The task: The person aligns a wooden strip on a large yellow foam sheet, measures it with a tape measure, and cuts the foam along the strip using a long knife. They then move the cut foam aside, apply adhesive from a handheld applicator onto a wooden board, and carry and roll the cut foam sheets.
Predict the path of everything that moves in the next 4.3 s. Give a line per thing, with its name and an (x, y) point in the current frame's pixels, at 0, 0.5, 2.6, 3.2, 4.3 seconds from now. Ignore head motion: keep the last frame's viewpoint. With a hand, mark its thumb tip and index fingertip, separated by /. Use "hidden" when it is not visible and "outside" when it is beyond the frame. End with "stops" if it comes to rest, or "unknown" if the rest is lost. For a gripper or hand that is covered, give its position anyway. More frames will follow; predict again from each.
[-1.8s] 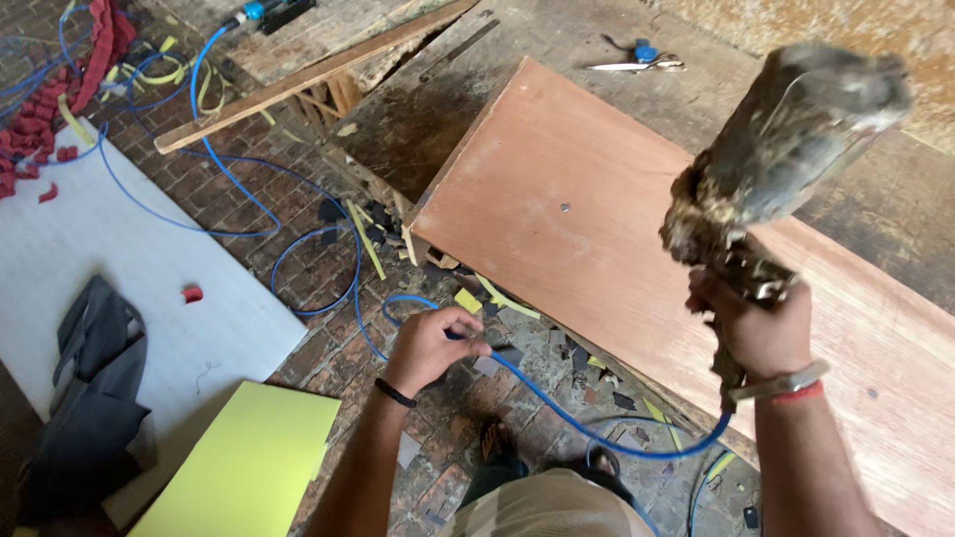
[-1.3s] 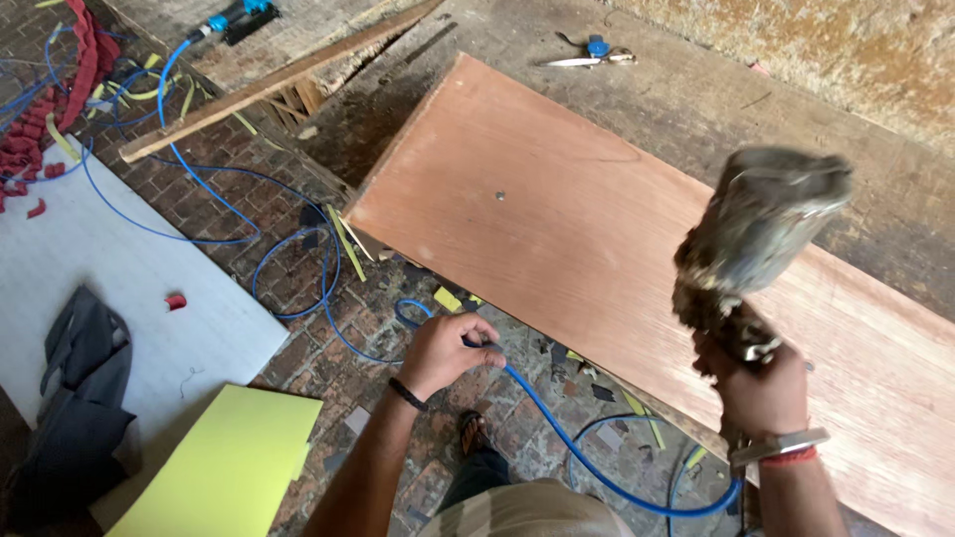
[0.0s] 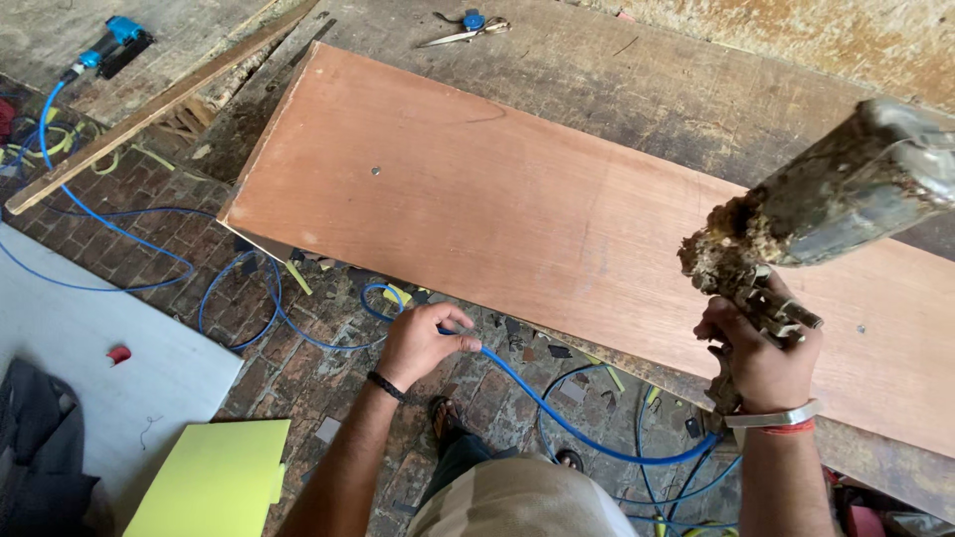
glue-crusted metal spray gun: (768, 246) (801, 358) (924, 439) outside outside
blue air hose: (560, 421) (568, 447) outside outside outside
left hand: (481, 344)/(468, 324) (538, 395)/(527, 370) outside (609, 476)/(583, 469) (650, 446)/(629, 430)
right hand: (719, 303)/(728, 286) (758, 409)/(761, 401) (847, 471)/(857, 461) (937, 459)/(951, 453) outside

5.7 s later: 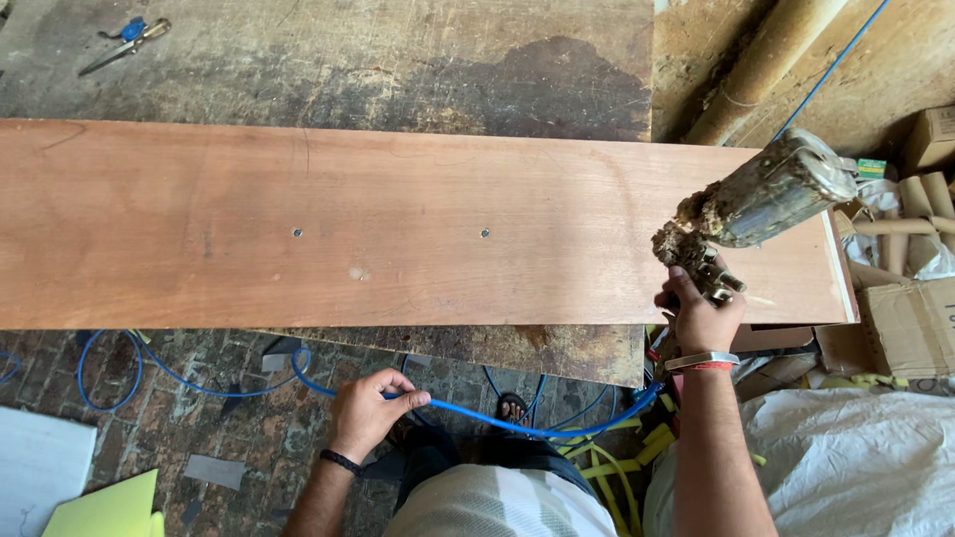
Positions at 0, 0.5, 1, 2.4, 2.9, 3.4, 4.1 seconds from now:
glue-crusted metal spray gun: (719, 227) (678, 276) (691, 241) (383, 192) (222, 205) (1, 162) outside
blue air hose: (515, 428) (512, 462) (492, 425) (406, 435) (313, 424) (173, 423) (10, 382)
left hand: (426, 396)/(407, 390) (435, 406)/(417, 396) (407, 395)/(389, 390) (307, 409)/(289, 407) (231, 426)/(213, 426) (112, 456)/(104, 456) outside
right hand: (677, 268)/(690, 253) (648, 315)/(656, 309) (661, 276)/(673, 264) (416, 237)/(419, 226) (286, 249)/(297, 232) (93, 217)/(101, 193) outside

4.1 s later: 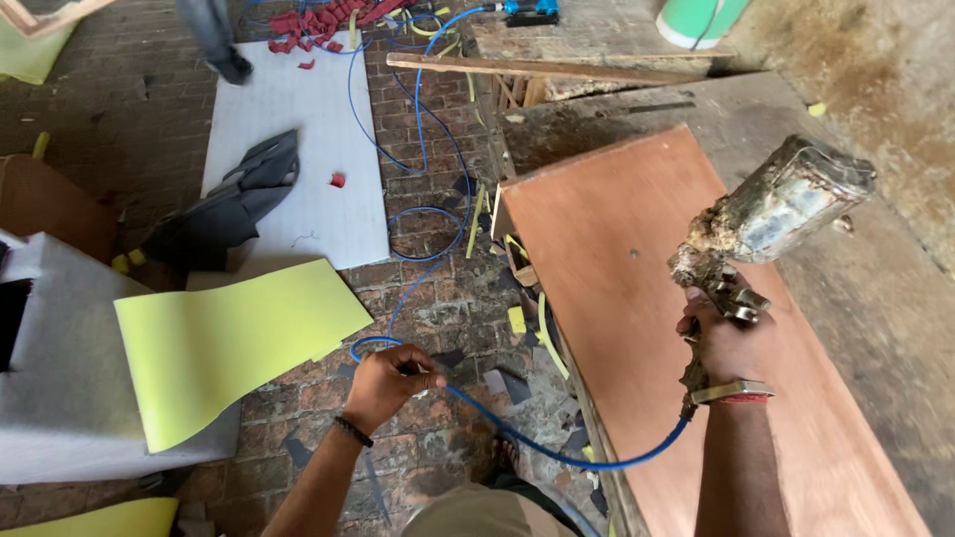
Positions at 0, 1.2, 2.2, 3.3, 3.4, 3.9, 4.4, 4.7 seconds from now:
glue-crusted metal spray gun: (739, 242) (679, 52) (638, 98) (624, 51) (624, 51) hidden hidden hidden
blue air hose: (530, 443) (459, 254) (488, 228) (480, 219) stops
long wooden strip: (545, 69) (545, 69) (557, 55) (302, 32) stops
left hand: (442, 382)/(429, 374) (367, 148)/(364, 148) (491, 115)/(483, 97) (423, 121)/(423, 111) (407, 130)/(405, 120) (310, 190)/(313, 195) (190, 311)/(197, 316) (220, 297)/(220, 304)
right hand: (691, 293)/(698, 278) (636, 94)/(643, 95) (611, 127)/(623, 146) (541, 106)/(565, 106) (517, 101)/(539, 96) (367, 58)/(355, 66) (212, 173)/(211, 184) (215, 163)/(215, 173)

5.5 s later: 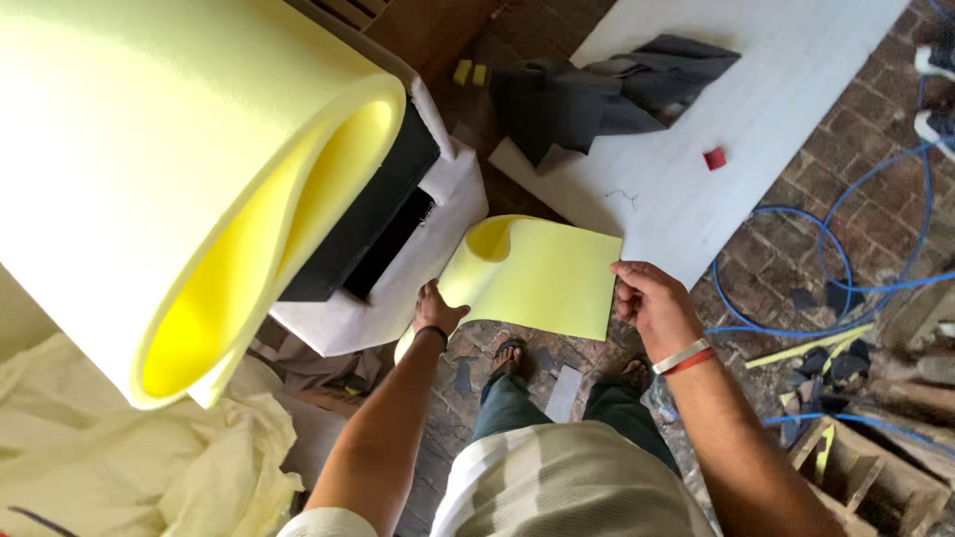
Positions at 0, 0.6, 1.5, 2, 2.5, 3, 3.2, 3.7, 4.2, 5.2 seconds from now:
long yellow foam sheet: (515, 276) (536, 283) (693, 316) (894, 374) outside (759, 352) (684, 266) (554, 221) (516, 272) (762, 370)
left hand: (469, 309)/(432, 276) (494, 310)/(456, 276) (667, 309)/(666, 289) (582, 302)/(554, 311) (614, 277)/(630, 274) (650, 332)/(645, 273) (631, 359)/(631, 299) (579, 386)/(537, 289) (444, 396)/(438, 345) (535, 324)/(554, 279)
right hand: (631, 277)/(622, 277) (665, 381)/(663, 375) (730, 339)/(755, 308) outside outside (898, 330)/(899, 321) (730, 264)/(730, 247) (566, 277)/(549, 256) (556, 319)/(561, 297) outside/(839, 485)

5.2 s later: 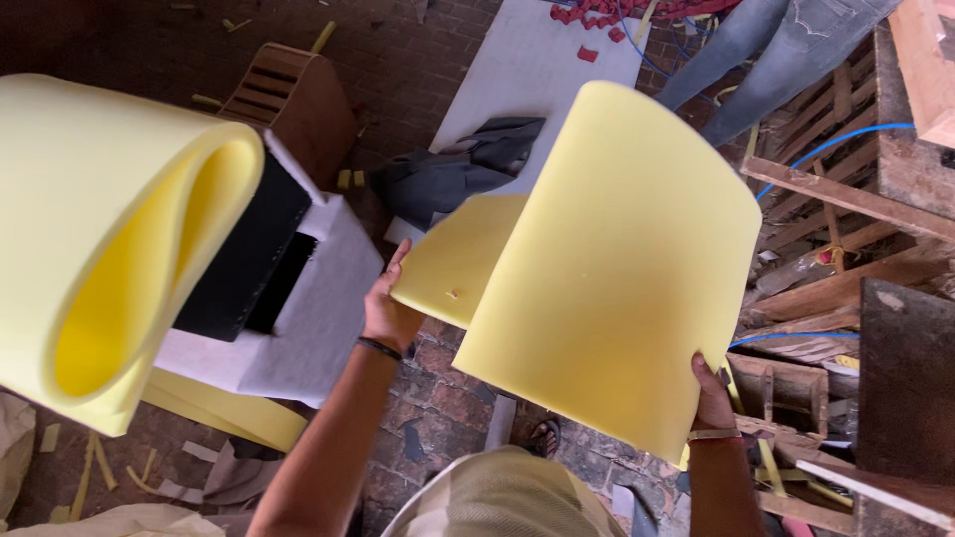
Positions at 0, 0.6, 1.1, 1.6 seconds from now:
long yellow foam sheet: (597, 276) (647, 258) (660, 274) (715, 316)
left hand: (398, 264)/(413, 243) (486, 242)/(495, 223) (572, 221)/(587, 218) (659, 252)/(696, 234)
right hand: (699, 356)/(678, 335) (738, 331)/(726, 326) (704, 329)/(726, 346) (710, 403)/(712, 397)

